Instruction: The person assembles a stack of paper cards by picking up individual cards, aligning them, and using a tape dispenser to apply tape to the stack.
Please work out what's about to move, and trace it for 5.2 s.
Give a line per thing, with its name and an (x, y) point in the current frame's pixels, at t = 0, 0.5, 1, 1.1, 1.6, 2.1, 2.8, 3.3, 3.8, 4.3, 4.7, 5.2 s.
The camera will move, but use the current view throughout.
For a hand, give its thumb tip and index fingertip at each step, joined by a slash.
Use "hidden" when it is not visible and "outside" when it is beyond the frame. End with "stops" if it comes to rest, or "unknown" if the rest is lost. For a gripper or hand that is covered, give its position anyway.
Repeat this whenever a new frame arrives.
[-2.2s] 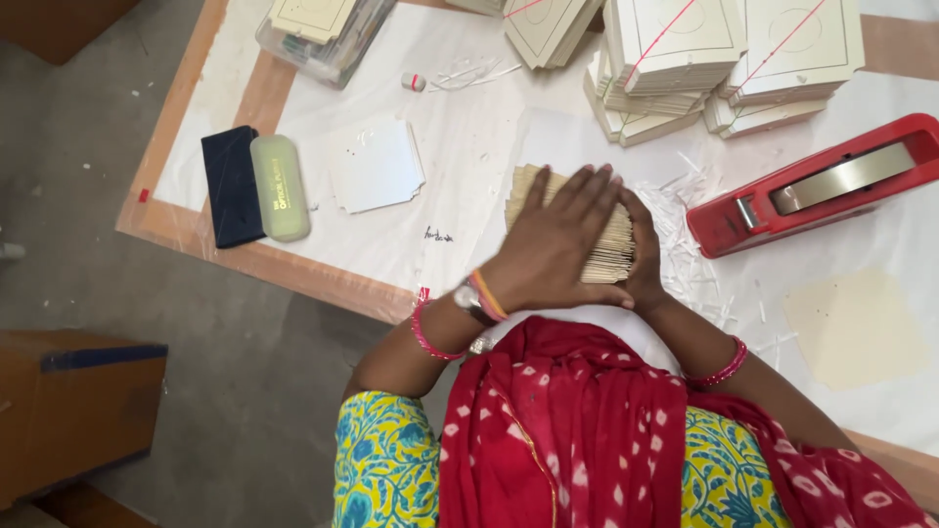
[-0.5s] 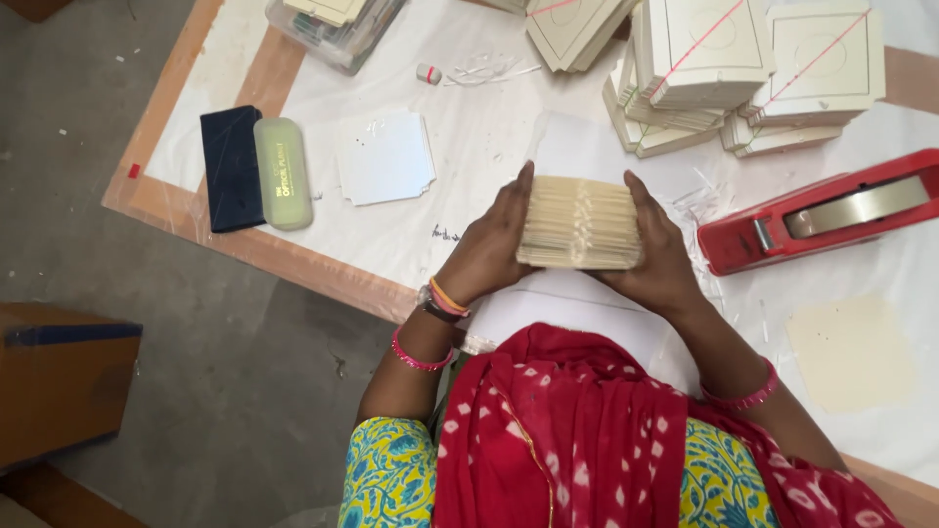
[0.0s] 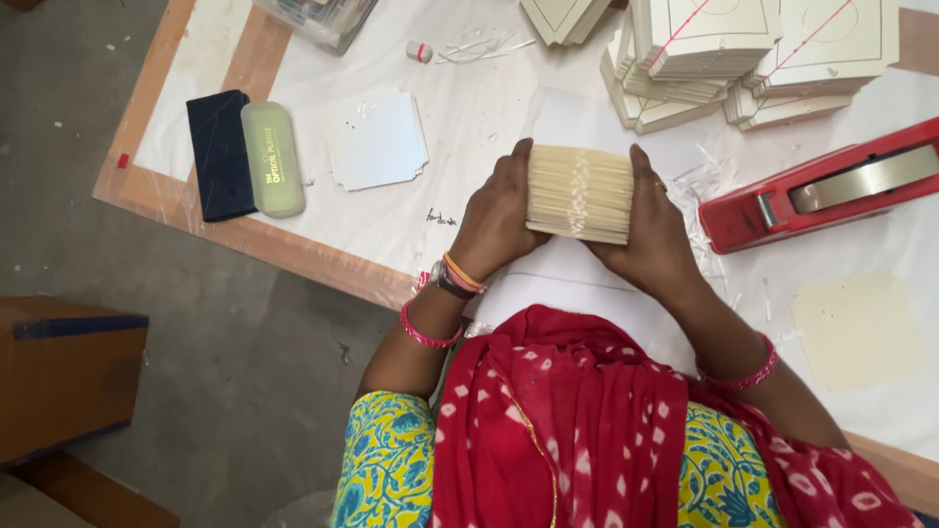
thick stack of cream cards: (580, 194) (577, 201) (561, 201) (564, 204) (576, 208) (574, 205) (574, 200) (575, 207) (577, 210) (576, 216) stops
left hand: (551, 228)/(522, 140) (584, 285)/(541, 127) (654, 226)/(604, 116) (652, 225)/(595, 128) (613, 205)/(549, 120) (540, 187)/(535, 136) (519, 171)/(530, 139) (515, 168)/(531, 149) (507, 219)/(525, 161) (511, 198)/(526, 166) (514, 193)/(535, 174) (513, 195)/(529, 165)
right hand: (582, 237)/(641, 147) (573, 247)/(611, 164) (576, 253)/(608, 174) (577, 252)/(612, 176) (565, 246)/(600, 183) (569, 241)/(605, 183) (567, 239)/(621, 172) (568, 272)/(636, 169) (616, 230)/(642, 171) (646, 205)/(626, 191) (650, 200)/(614, 184) (648, 200)/(619, 172)

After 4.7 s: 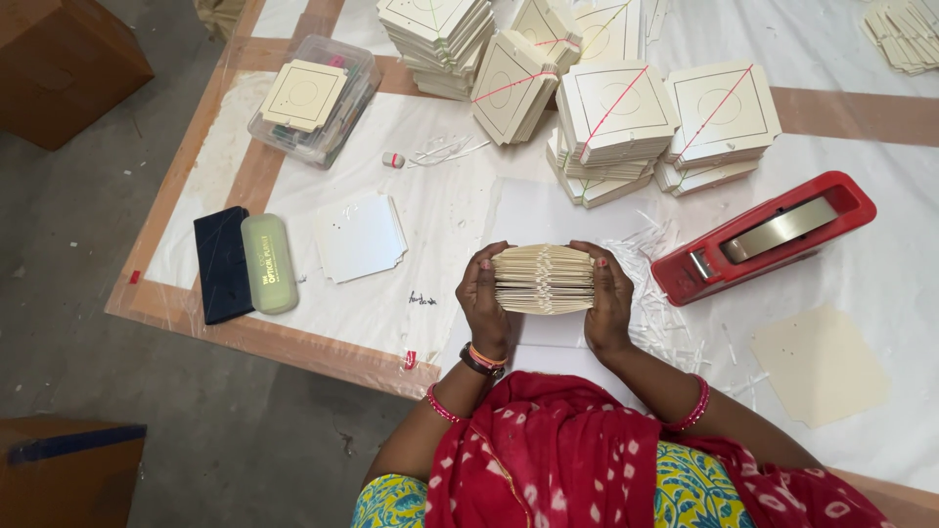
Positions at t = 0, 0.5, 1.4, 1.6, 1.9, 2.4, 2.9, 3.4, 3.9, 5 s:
left hand: (486, 261)/(504, 244) (485, 263)/(497, 236) (488, 264)/(503, 243) (488, 264)/(506, 250) (489, 266)/(508, 256) (486, 265)/(513, 259) (490, 265)/(520, 267) (490, 268)/(513, 249) stops
right hand: (603, 259)/(573, 248) (601, 259)/(575, 238) (604, 266)/(575, 254) (611, 266)/(574, 266) (603, 266)/(569, 258) (604, 265)/(566, 257) (612, 267)/(569, 270) (609, 264)/(568, 259) (610, 263)/(578, 253) (617, 278)/(582, 251)

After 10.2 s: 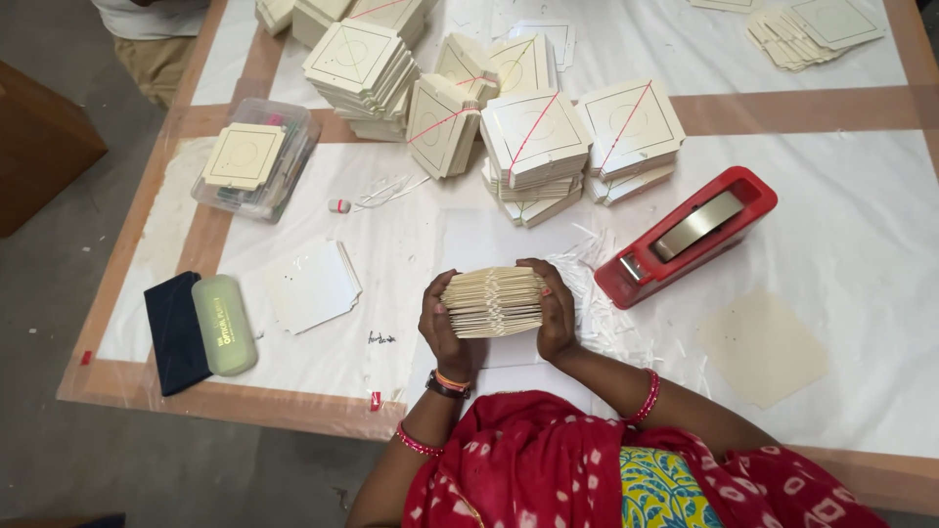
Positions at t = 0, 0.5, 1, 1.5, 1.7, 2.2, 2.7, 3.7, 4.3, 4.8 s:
thick stack of cream cards: (493, 301) (490, 296) (490, 296) (492, 298) (493, 300) (496, 298) (497, 301) (508, 295) (503, 291) (497, 276)
left hand: (440, 304)/(453, 273) (429, 300)/(448, 271) (427, 299)/(448, 273) (428, 303)/(454, 272) (429, 310)/(453, 272) (438, 295)/(449, 268) (441, 295)/(459, 280) (484, 344)/(465, 268) (503, 320)/(470, 268) (497, 312)/(456, 249)
right hand: (546, 292)/(524, 264) (546, 279)/(522, 256) (546, 296)/(523, 260) (546, 293)/(525, 262) (548, 291)/(525, 263) (556, 285)/(526, 268) (550, 285)/(523, 274) (568, 286)/(546, 270) (529, 331)/(535, 257) (505, 306)/(526, 249)

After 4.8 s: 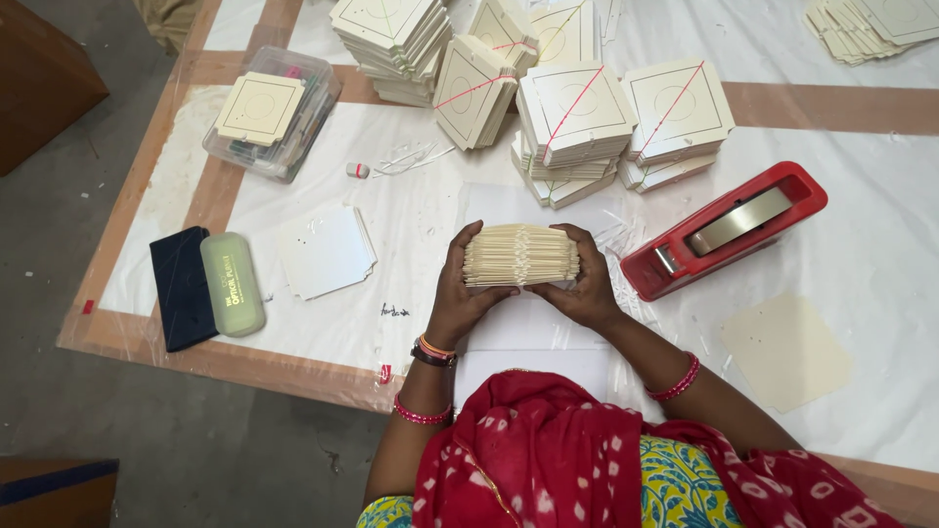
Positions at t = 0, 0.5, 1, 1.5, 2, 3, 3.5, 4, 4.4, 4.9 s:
thick stack of cream cards: (521, 257) (521, 259) (519, 263) (521, 267) (526, 264) (868, 315) (881, 318) (875, 308) (846, 304) (783, 314)
pile of white paper strips: (625, 290) (625, 290) (625, 290) (625, 290) (625, 290) (625, 290) (601, 269) (598, 258) (601, 263) (587, 275)
left hand: (519, 294)/(480, 226) (517, 294)/(486, 235) (516, 299)/(477, 230) (518, 302)/(481, 239) (520, 304)/(488, 231) (591, 337)/(614, 341) (644, 385)/(677, 387) (666, 399)/(700, 336) (629, 361)/(641, 346) (660, 279)/(646, 219)
right hand: (527, 288)/(553, 230) (529, 290)/(551, 239) (524, 298)/(551, 239) (526, 302)/(545, 249) (531, 299)/(551, 249) (912, 317)/(880, 270) (912, 328)/(924, 301) (890, 320)/(922, 299) (855, 320)/(890, 293) (793, 327)/(818, 294)

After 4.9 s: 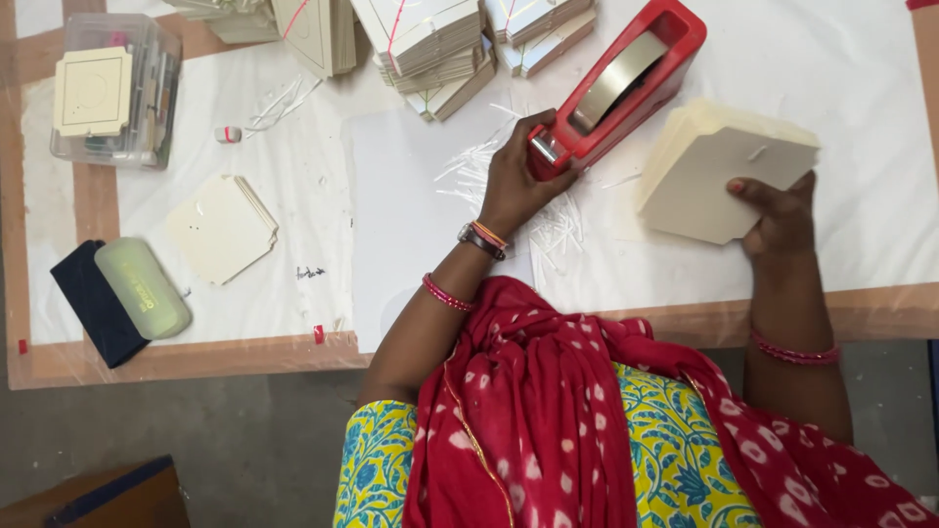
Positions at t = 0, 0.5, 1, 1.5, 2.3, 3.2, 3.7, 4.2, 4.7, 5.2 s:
thick stack of cream cards: (723, 173) (683, 201) (635, 236) (604, 249) (586, 259) (606, 256) (613, 247) (600, 258) (590, 294) (585, 302)
thin stack of cream cards: (223, 229) (223, 229) (223, 229) (223, 229) (223, 229) (223, 229) (238, 237) (251, 237) (450, 213) (563, 232)
red tape dispenser: (616, 91) (600, 67) (611, 84) stops
left hand: (579, 177)/(547, 112) (574, 147)/(535, 95) (609, 252)/(578, 182) (574, 256)/(553, 204) (537, 282)/(532, 229) (548, 321)/(527, 221) (240, 227)/(181, 251) (259, 234)/(215, 249) (438, 237)/(414, 210) (527, 249)/(527, 228)
right hand: (734, 186)/(759, 137) (691, 211)/(709, 172) (644, 244)/(663, 191) (619, 254)/(636, 205) (593, 280)/(617, 226) (609, 287)/(634, 242) (643, 270)/(636, 269) (619, 284)/(630, 233) (605, 310)/(612, 260) (602, 311)/(605, 268)

